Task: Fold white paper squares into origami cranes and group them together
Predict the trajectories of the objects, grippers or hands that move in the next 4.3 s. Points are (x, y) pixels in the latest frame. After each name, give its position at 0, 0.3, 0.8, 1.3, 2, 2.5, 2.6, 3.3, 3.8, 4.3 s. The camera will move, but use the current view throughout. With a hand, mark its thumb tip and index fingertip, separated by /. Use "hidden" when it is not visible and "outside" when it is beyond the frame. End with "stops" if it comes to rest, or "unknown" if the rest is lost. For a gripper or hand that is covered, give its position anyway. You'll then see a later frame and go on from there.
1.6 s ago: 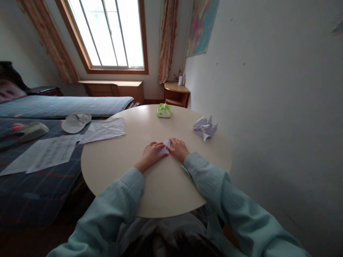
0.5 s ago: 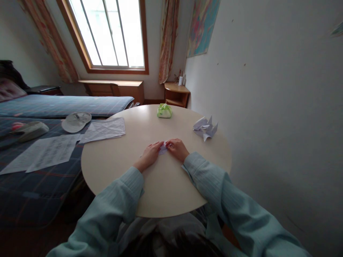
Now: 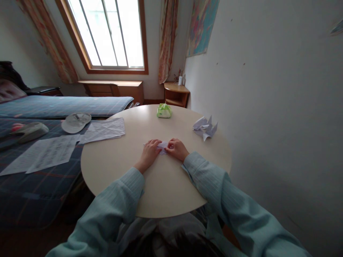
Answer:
left hand: (160, 148)/(163, 143) (161, 149)/(165, 150) (158, 149)/(162, 148) (163, 151)/(163, 148) (166, 156)/(165, 148) (158, 152)/(164, 146) (158, 152)/(164, 146) (165, 149)/(168, 148) (161, 149)/(165, 146) (161, 150)/(166, 149)

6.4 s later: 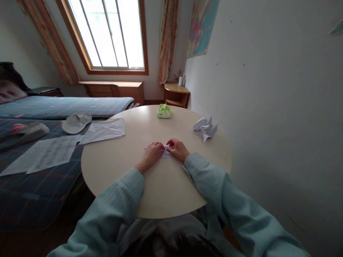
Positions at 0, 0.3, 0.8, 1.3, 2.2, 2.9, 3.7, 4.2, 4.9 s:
left hand: (163, 151)/(165, 150) (162, 151)/(164, 150) (162, 151)/(164, 151) (162, 150)/(163, 149) (160, 152)/(164, 152) (162, 150)/(163, 152) (162, 147)/(159, 143) (165, 150)/(164, 149) (162, 149)/(163, 148)
right hand: (168, 149)/(167, 146) (169, 148)/(166, 145) (169, 150)/(163, 146) (168, 150)/(164, 148) (164, 154)/(165, 153) (165, 148)/(164, 148) (166, 144)/(167, 146) (168, 145)/(170, 142) (168, 145)/(171, 146)

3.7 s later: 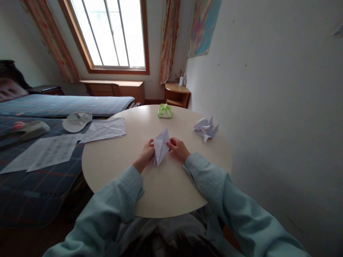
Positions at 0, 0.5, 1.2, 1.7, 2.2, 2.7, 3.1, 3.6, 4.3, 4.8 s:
left hand: (161, 146)/(159, 142) (164, 150)/(164, 148) (162, 149)/(163, 147) (163, 149)/(164, 148) stops

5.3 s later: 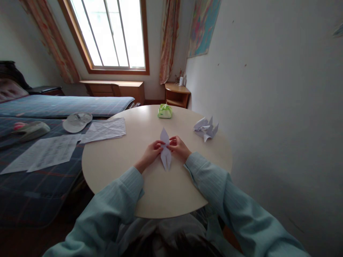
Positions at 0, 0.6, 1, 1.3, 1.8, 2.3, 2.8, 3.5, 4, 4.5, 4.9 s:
left hand: (165, 149)/(165, 144) (165, 146)/(162, 141) (165, 146)/(161, 137) (164, 147)/(161, 136) (165, 147)/(166, 144) (164, 145)/(164, 144) (164, 147)/(163, 146) (165, 146)/(163, 144) (165, 146)/(162, 143) (165, 146)/(163, 139) (166, 145)/(164, 136)

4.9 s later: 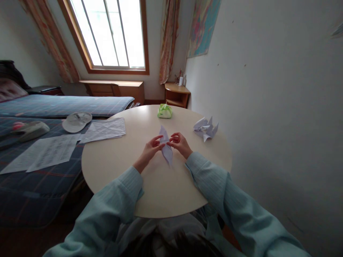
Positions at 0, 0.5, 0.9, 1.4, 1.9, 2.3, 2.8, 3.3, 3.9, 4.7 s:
white folded origami paper: (166, 146) (167, 142) (166, 143) (165, 143) (165, 134) (165, 133) (164, 134) (164, 135) (163, 134) (162, 134)
left hand: (165, 144)/(163, 136) (163, 140)/(164, 138) (161, 141)/(162, 139) (161, 141)/(163, 140) (163, 141)/(163, 141) (164, 142)/(163, 143) (164, 142)/(159, 145) (165, 143)/(161, 145) (167, 142)/(165, 148) (166, 141)/(163, 149)
right hand: (167, 143)/(172, 137) (170, 139)/(167, 138) (169, 141)/(165, 140) (166, 142)/(166, 140) (167, 141)/(168, 141) (167, 139)/(169, 141) (166, 142)/(171, 143) (166, 142)/(173, 139) (166, 142)/(170, 137) (165, 142)/(167, 149)

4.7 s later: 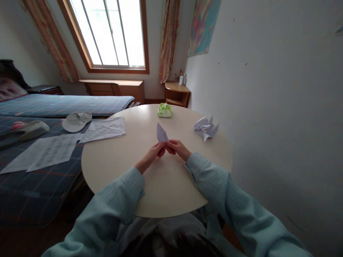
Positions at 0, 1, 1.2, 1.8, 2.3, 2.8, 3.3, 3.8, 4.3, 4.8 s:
white folded origami paper: (162, 133) (163, 134) (162, 133) (161, 133) (163, 136) (163, 139) (164, 141) (165, 140) (164, 140) (165, 137)

